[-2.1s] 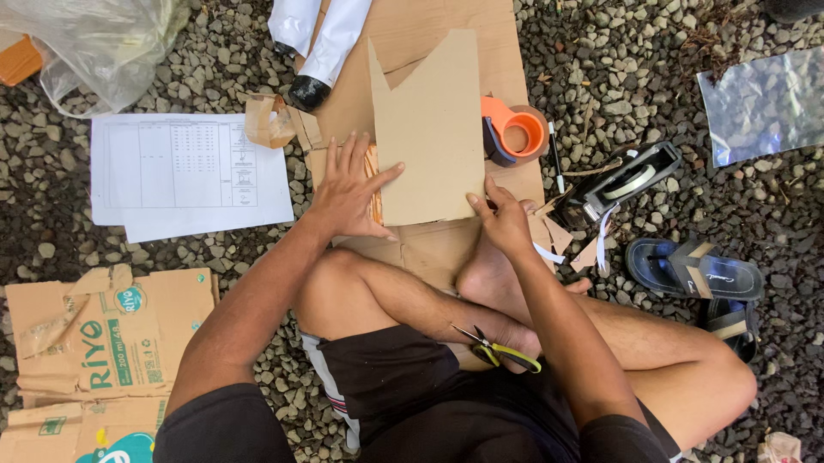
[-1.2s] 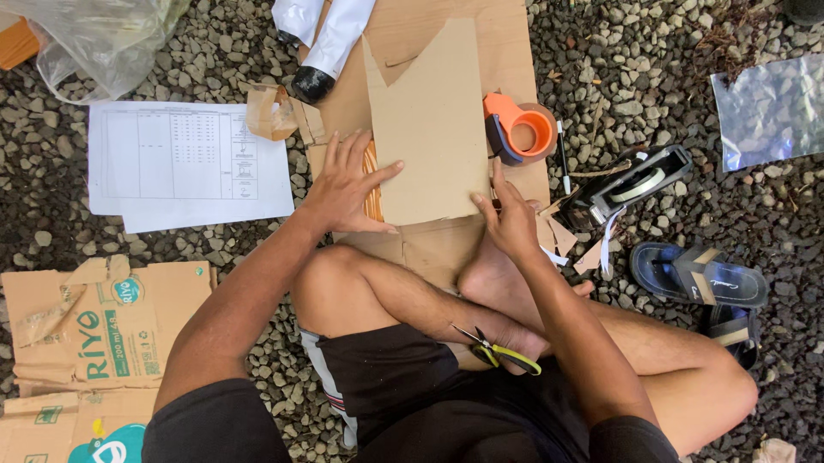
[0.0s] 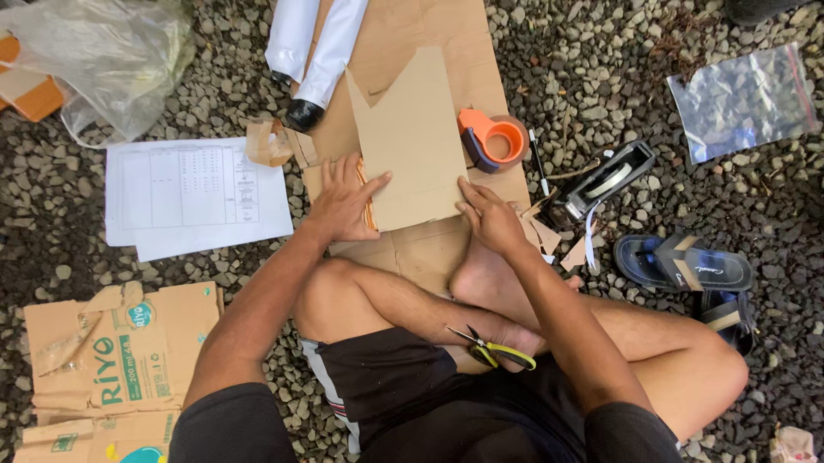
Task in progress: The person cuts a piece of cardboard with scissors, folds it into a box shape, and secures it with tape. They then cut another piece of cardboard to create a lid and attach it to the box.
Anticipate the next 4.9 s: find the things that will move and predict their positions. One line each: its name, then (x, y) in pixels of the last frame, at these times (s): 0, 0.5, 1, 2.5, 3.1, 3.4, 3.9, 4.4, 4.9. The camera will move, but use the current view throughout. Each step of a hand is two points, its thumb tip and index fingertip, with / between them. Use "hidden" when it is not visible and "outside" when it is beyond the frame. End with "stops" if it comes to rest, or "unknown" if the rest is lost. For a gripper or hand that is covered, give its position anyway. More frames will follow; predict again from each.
cardboard box with red print and orange tape: (368, 199) (360, 193) (350, 204) (339, 205) (231, 157) (362, 221) (507, 249) (516, 304) (506, 299)
plain cardboard piece with V-shaped notch: (409, 148) (408, 137) (298, 11) (363, 58) outside (387, 88) (449, 146) (543, 163) (605, 201)
yellow-handled scissors: (488, 347) (483, 345) (470, 346) (460, 371) (462, 367) (468, 341) hidden hidden hidden
left hand: (387, 242)/(398, 166) (377, 233)/(387, 161) (313, 199)/(352, 144) (306, 258)/(311, 192) (248, 247)/(270, 185) (337, 280)/(367, 235) (449, 346)/(438, 238) (420, 403)/(452, 232) (438, 415)/(439, 232)
right hand: (439, 192)/(447, 150) (488, 362)/(496, 325) (474, 350)/(474, 343) (462, 377)/(453, 351) (460, 373)/(466, 363) (461, 345)/(467, 322) (538, 329)/(530, 228) (520, 400)/(512, 315) (514, 377)/(511, 296)

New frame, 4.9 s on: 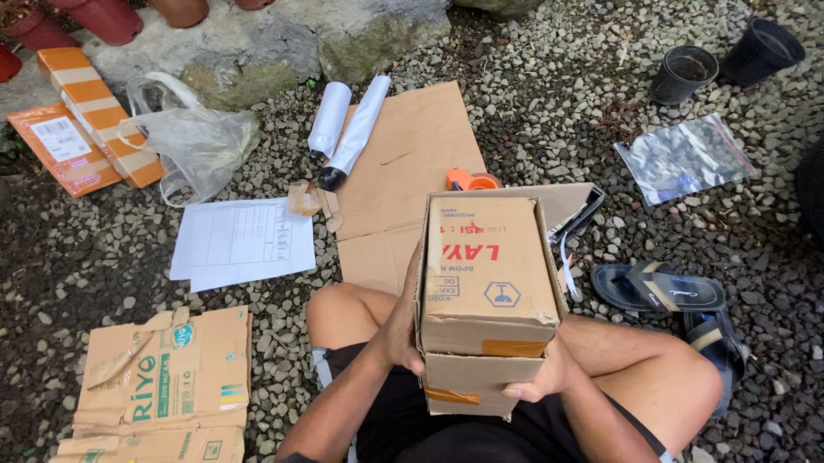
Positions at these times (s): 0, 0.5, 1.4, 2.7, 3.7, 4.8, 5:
cardboard box with red print and orange tape: (487, 302) (476, 302) (483, 285) (514, 303) (513, 371) (496, 353) (503, 295)
plain cardboard piece with V-shaped notch: (541, 202) (504, 205) (527, 185) (470, 280) (539, 237) (496, 243) (501, 269)
left hand: (421, 377)/(428, 245) (441, 285)/(445, 214) (443, 379)/(421, 246) (464, 322)/(442, 261) (435, 266)/(459, 231) (439, 280)/(438, 268) (417, 268)/(366, 245)
right hand: (505, 388)/(499, 313) (500, 322)/(496, 264) (517, 366)/(517, 274) (564, 305)/(539, 271) (612, 287)/(567, 248) (556, 302)/(532, 265) (514, 320)/(532, 264)

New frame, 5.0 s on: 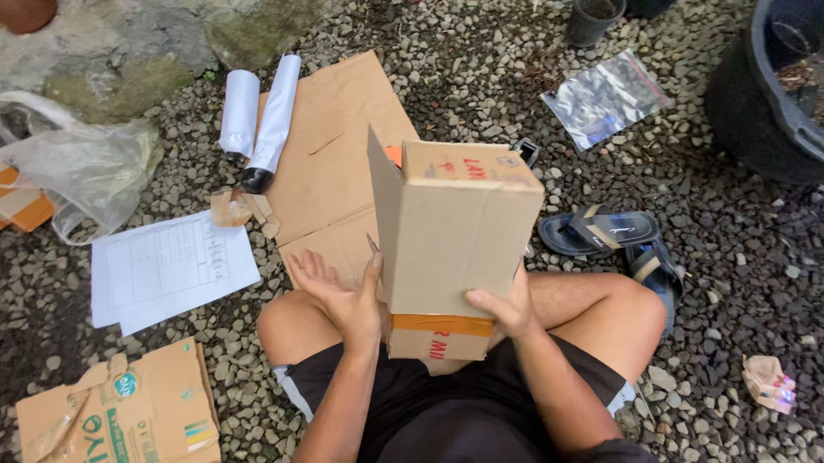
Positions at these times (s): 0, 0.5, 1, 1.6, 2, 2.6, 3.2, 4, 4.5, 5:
cardboard box with red print and orange tape: (457, 270) (387, 276) (390, 288) (424, 307) (426, 302) (427, 352) (413, 395) (425, 392) (439, 372) (447, 376)
plain cardboard piece with V-shaped notch: (451, 244) (375, 314) (364, 339) (402, 360) (408, 360) (400, 298) (370, 315) (402, 308) (432, 286) (444, 285)
left hand: (366, 261)/(308, 248) (355, 321)/(365, 262) (352, 342)/(359, 279) (386, 371)/(405, 324) (391, 363)/(407, 315) (370, 313)/(377, 267) (362, 315)/(377, 226) (398, 303)/(398, 230) (367, 222)/(329, 179) (425, 328)/(431, 311)
right hand: (471, 294)/(480, 233) (412, 358)/(468, 254) (413, 382)/(443, 282) (437, 388)/(457, 312) (449, 396)/(498, 270) (465, 403)/(487, 273) (428, 391)/(430, 281) (439, 316)/(455, 230) (437, 298)/(437, 236) (449, 293)/(449, 235)

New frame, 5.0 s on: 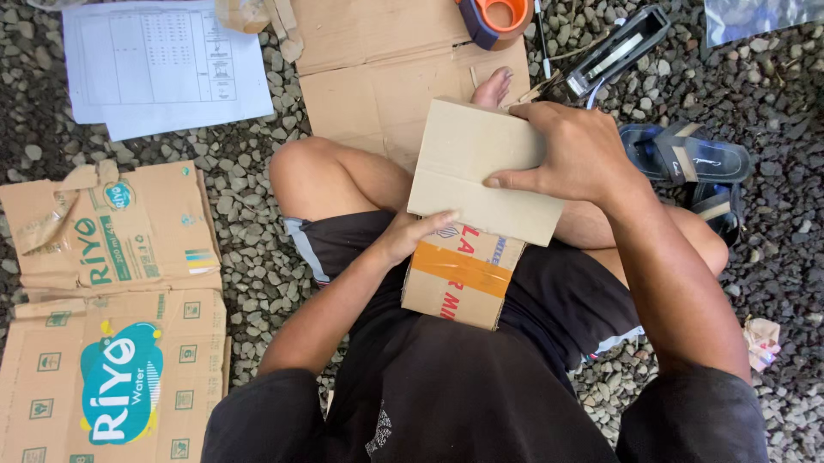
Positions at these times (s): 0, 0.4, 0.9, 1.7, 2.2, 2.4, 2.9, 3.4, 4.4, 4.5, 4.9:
cardboard box with red print and orange tape: (463, 268) (466, 270) (486, 211) (522, 216) (521, 216) (512, 214) (434, 271) (446, 273) (476, 263) stops
plain cardboard piece with V-shaped notch: (487, 174) (492, 175) (593, 151) (634, 157) (624, 161) (613, 157) (432, 120) (437, 126) (511, 128) (509, 129) (500, 128)
left hand: (452, 215)/(459, 198) (455, 220)/(457, 191) (498, 270)/(435, 166) (528, 298)/(473, 190) (523, 299)/(507, 205) (518, 294)/(495, 195) (364, 193)/(396, 161) (377, 198)/(406, 168) (447, 216)/(409, 157) stops
right hand: (495, 186)/(515, 116) (500, 190)/(522, 112) (573, 244)/(568, 170) (598, 258)/(594, 168) (593, 254)/(586, 172) (590, 251)/(579, 175) (482, 286)/(500, 179) (474, 270)/(509, 167) (546, 221)/(540, 201) (546, 220)/(540, 197) (538, 217)/(534, 188)

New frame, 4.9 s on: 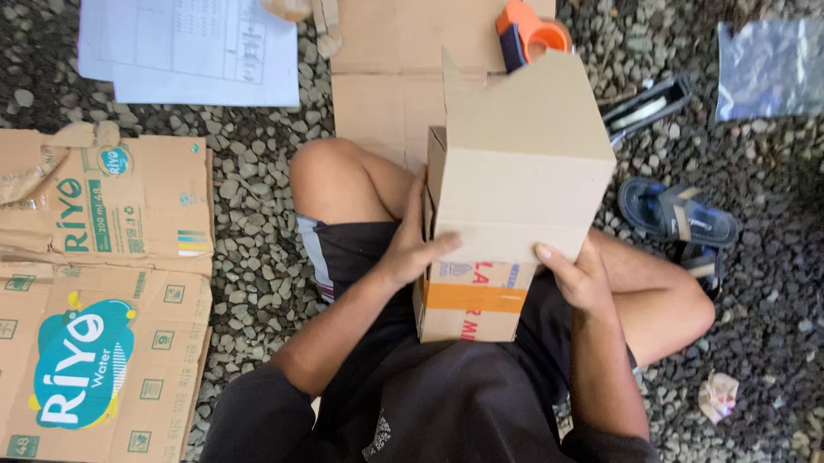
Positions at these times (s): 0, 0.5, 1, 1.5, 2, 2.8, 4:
cardboard box with red print and orange tape: (474, 289) (464, 298) (482, 263) (432, 269) (435, 281) (450, 235) (471, 268)
plain cardboard piece with V-shaped notch: (521, 161) (516, 162) (575, 228) (532, 274) (563, 260) (567, 182) (527, 209)
left hand: (459, 237)/(423, 167) (445, 232)/(443, 165) (485, 309)/(445, 209) (431, 331)/(426, 207) (422, 272)/(464, 154) (467, 252)/(429, 154) (466, 285)/(441, 173)
right hand: (542, 251)/(541, 222) (614, 230)/(595, 190) (527, 354)/(550, 242) (557, 401)/(533, 293) (644, 293)/(632, 263) (499, 265)/(547, 188) (544, 250)/(547, 158)

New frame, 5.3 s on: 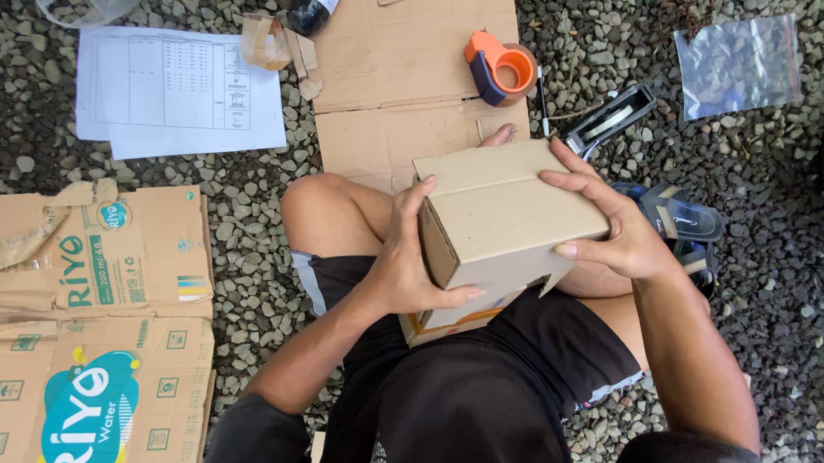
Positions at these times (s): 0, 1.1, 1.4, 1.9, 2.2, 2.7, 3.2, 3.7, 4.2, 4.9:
cardboard box with red print and orange tape: (463, 283) (437, 302) (435, 299) (420, 284) (404, 253) (371, 271) (441, 297) (454, 274) stops
plain cardboard piece with V-shaped notch: (509, 219) (456, 210) (451, 206) (406, 177) (348, 165) (347, 102) (484, 213) (510, 207) stops
left hand: (475, 295)/(426, 177) (406, 258)/(379, 146) (399, 254)/(374, 140) (359, 213)/(369, 153) (327, 190)/(352, 146) (365, 218)/(371, 158) (420, 259)/(400, 146) (477, 290)/(419, 171) (485, 296)/(430, 193) (492, 316)/(430, 203)
right hand: (557, 254)/(544, 180) (485, 258)/(474, 228) (472, 266)/(472, 232) (486, 237)/(490, 206) (468, 263)/(475, 236) (459, 257)/(468, 247) (569, 263)/(585, 180) (471, 272)/(471, 200) (470, 280)/(472, 213) (463, 271)/(468, 204)

